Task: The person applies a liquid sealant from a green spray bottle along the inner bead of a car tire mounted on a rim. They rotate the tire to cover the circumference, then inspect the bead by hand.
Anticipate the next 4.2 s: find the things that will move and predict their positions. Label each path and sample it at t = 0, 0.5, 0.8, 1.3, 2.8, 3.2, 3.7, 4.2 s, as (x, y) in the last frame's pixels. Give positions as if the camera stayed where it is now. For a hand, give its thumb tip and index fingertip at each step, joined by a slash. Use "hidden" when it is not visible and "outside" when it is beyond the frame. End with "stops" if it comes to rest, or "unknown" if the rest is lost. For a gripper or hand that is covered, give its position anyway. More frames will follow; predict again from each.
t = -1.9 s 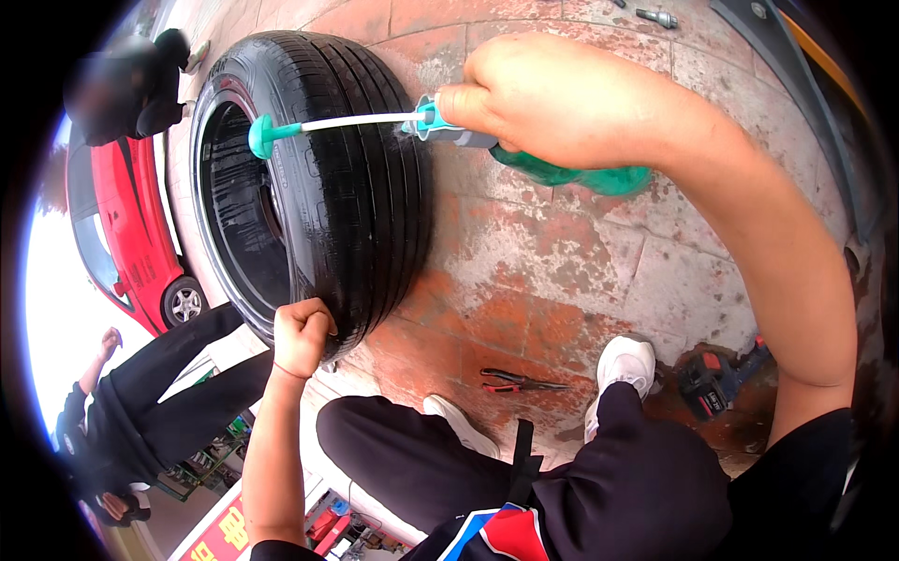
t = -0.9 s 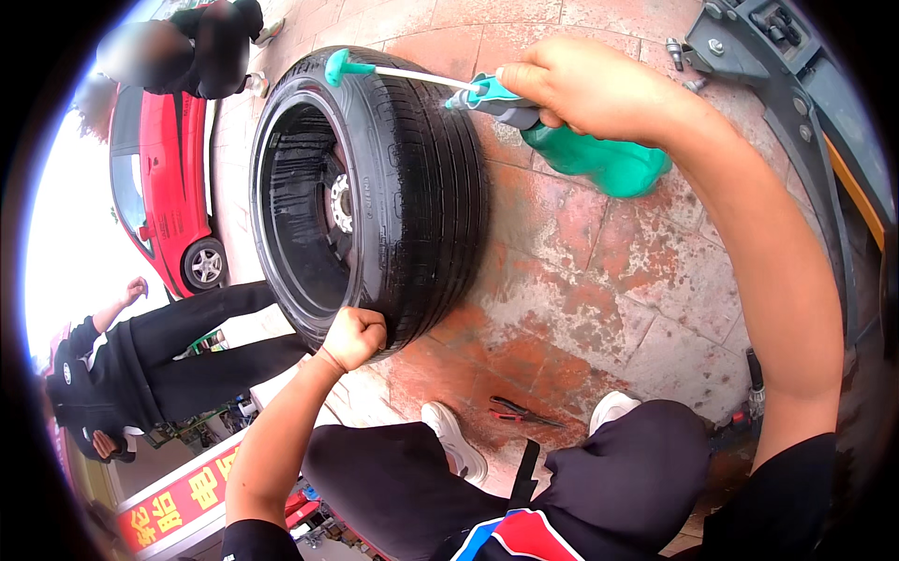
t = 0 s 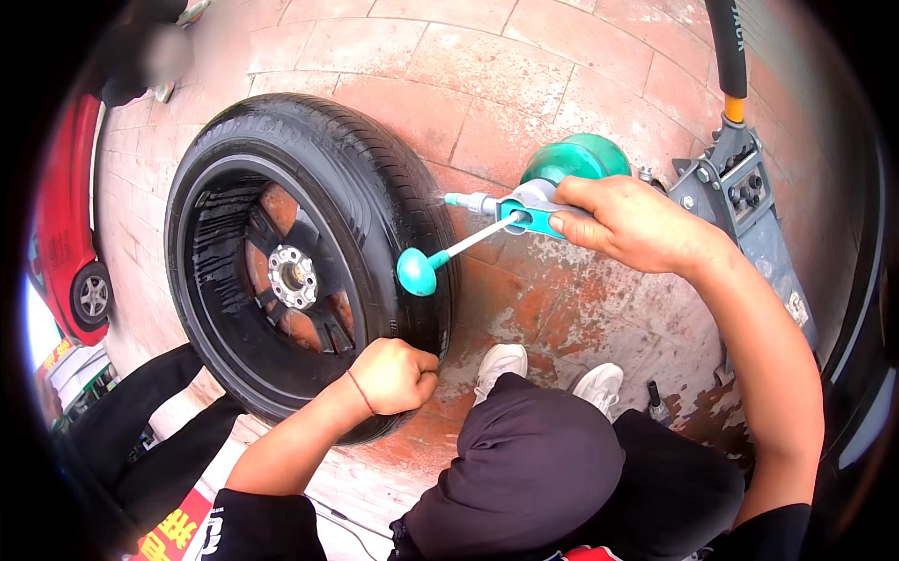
green pump spray bottle: (555, 180) (592, 140) (550, 104) (529, 69) (540, 87) (530, 75) (634, 52) outside
left hand: (427, 371)/(420, 377) (423, 381)/(411, 386) (405, 387)/(399, 395) (521, 383)/(527, 345) (551, 348)/(559, 300) (660, 338)/(680, 279) unknown
right hand: (558, 225)/(575, 214) (538, 125)/(568, 124) (494, 83)/(515, 89) (467, 47)/(492, 52) (487, 68)/(513, 71) (558, 115)/(553, 92) (751, 139)/(711, 70) outside

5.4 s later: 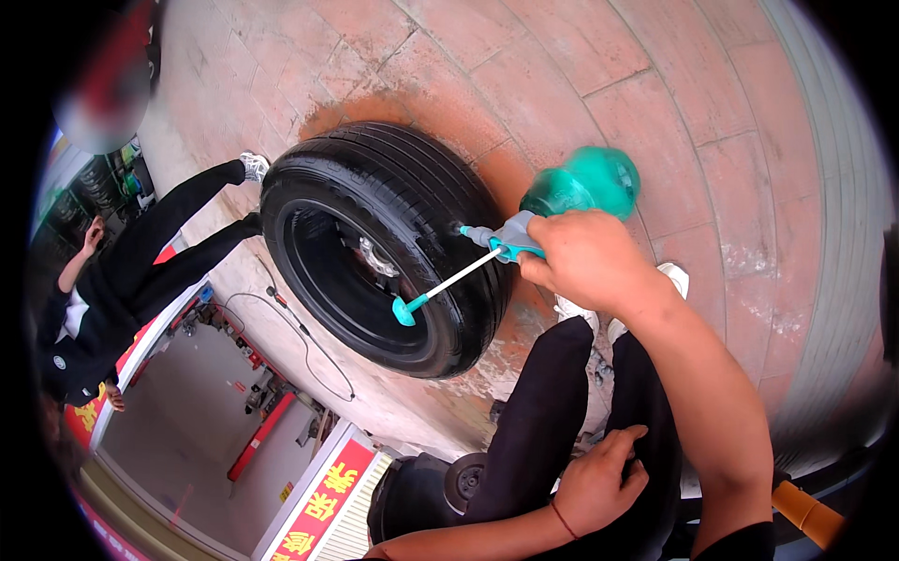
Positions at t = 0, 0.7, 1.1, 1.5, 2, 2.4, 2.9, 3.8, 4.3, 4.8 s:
green pump spray bottle: (562, 201) (436, 144) (455, 78) (413, 113) (685, 224) (557, 413) (454, 458) (276, 353) (314, 335) (322, 322)
left hand: (640, 463)/(643, 425) (649, 451)/(647, 415) (611, 403)/(600, 365) (630, 416)/(618, 377) (595, 441)/(588, 426) (608, 473)/(617, 462) (517, 476)/(523, 463) (419, 456)/(422, 451) (328, 399)/(330, 391) (328, 388)/(331, 381)
right hand: (530, 258)/(554, 248) (411, 213)/(441, 191) (406, 143)/(438, 123) (429, 170)/(463, 133) (695, 270)/(715, 241) (570, 470)/(583, 453) (454, 499)/(459, 495) (266, 368)/(271, 364) (317, 346)/(318, 342) (323, 350)/(319, 343)

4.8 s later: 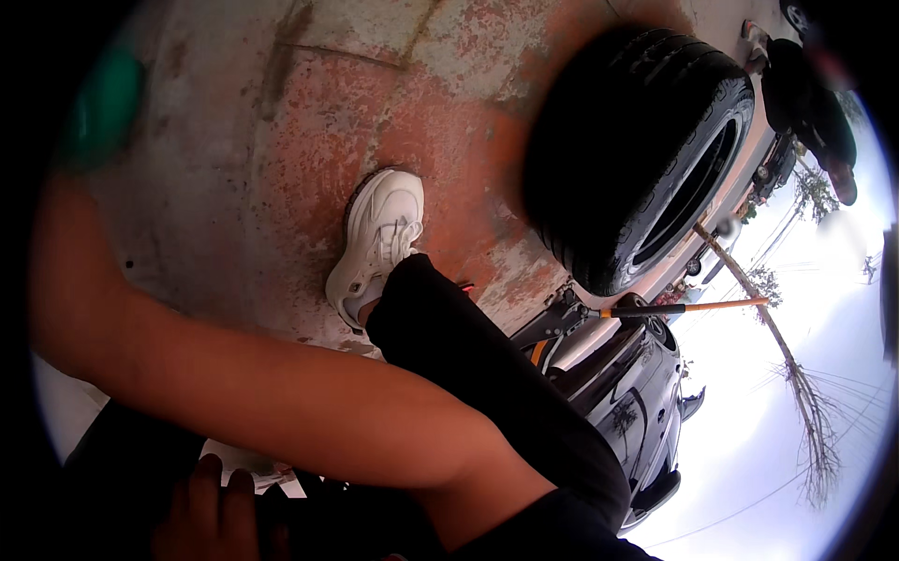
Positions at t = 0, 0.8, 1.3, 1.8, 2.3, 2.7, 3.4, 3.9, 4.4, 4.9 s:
green pump spray bottle: (101, 109) outside (300, 11) outside outside hidden hidden hidden hidden hidden
left hand: (271, 523)/(244, 475) (300, 504)/(275, 489) (288, 498)/(257, 475) (301, 121)/(205, 150) (331, 135)/(309, 120) unknown

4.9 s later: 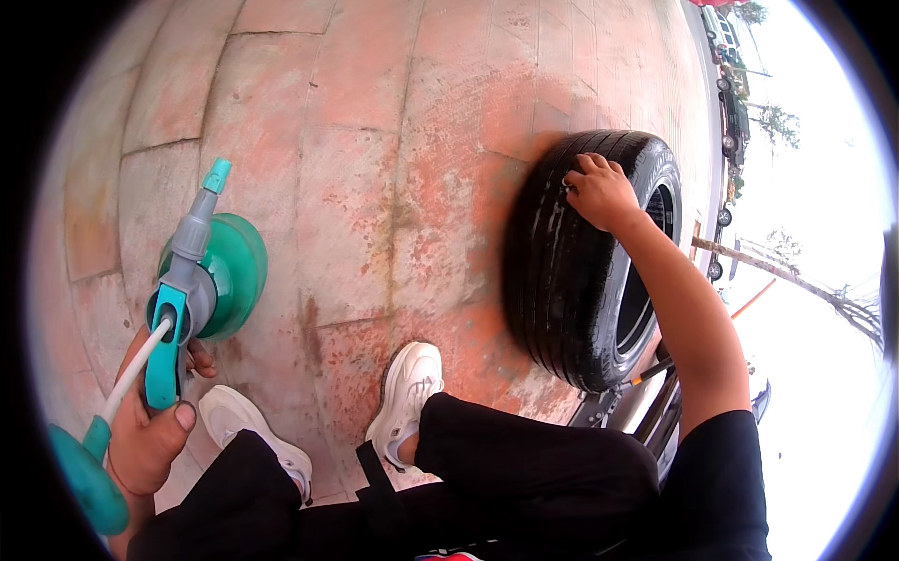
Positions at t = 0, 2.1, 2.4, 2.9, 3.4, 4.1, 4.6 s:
green pump spray bottle: (201, 285) (204, 292) (201, 288) (204, 293) (259, 274) (442, 351) (418, 354)
left hand: (185, 412)/(180, 317) (187, 421)/(176, 331) (182, 423)/(175, 348) (185, 425)/(178, 357) (208, 433)/(183, 339) (468, 445)/(463, 403) (416, 450)/(413, 412)
right hand: (571, 195)/(571, 182) (515, 338)/(513, 328) (506, 368)/(503, 357) (480, 360)/(478, 338) (479, 383)/(478, 368) (606, 442)/(625, 423) (507, 488)/(521, 441)

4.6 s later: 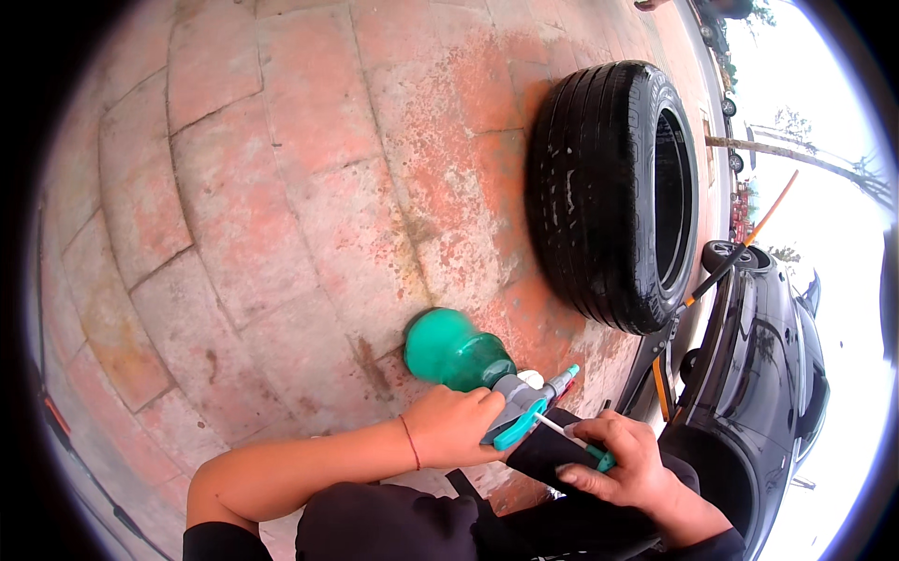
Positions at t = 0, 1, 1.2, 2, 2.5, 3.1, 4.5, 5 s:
right hand: (582, 470)/(587, 426) (536, 187)/(566, 152) (543, 191)/(555, 180) (519, 171)/(550, 158) (528, 247)/(547, 215) (537, 214)/(565, 193) (552, 309)/(559, 297) (616, 432)/(613, 378)

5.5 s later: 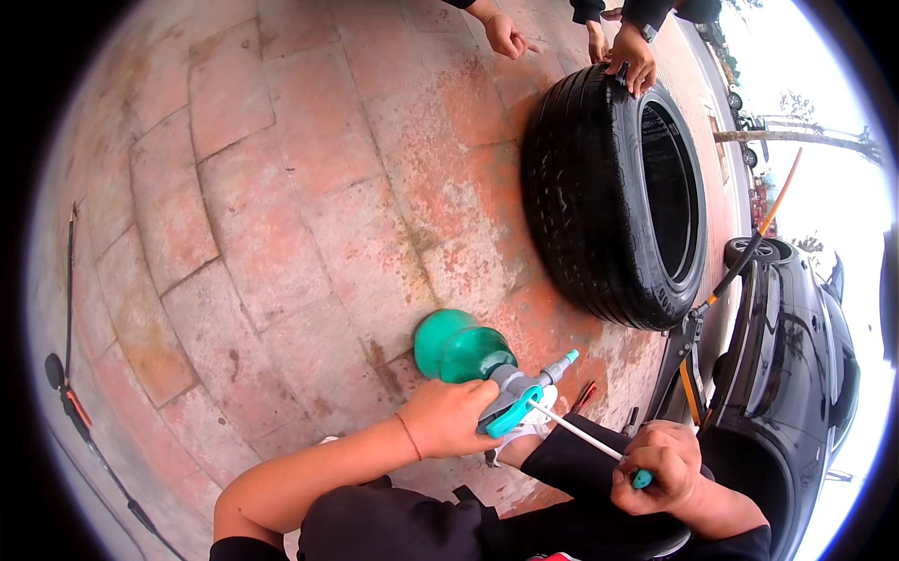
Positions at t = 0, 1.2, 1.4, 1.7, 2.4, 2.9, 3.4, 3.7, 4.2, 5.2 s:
green pump spray bottle: (478, 360) (478, 360) (483, 363) (479, 368) (586, 399) (627, 397) (652, 423) (634, 429) (621, 431) (619, 426)
black car tire on rim: (615, 196) (615, 196) (615, 196) (615, 196) (615, 196) (615, 196) (617, 205) (585, 162) (582, 159) (595, 178)
left hand: (497, 435)/(483, 402) (484, 432)/(478, 402) (475, 432)/(472, 400) (447, 420)/(450, 393) (578, 447)/(576, 412) (603, 451)/(616, 416) (680, 328)/(677, 328) (676, 252)/(669, 254) (666, 249)/(661, 255) (662, 280)/(654, 278)
right hand: (614, 462)/(629, 453) (605, 433)/(604, 394) (644, 416)/(643, 399) (608, 424)/(607, 412) (567, 439)/(543, 426) (628, 452)/(613, 413) (649, 433)/(646, 434) (633, 444)/(631, 441) (624, 454)/(618, 450) (626, 440)/(621, 440)

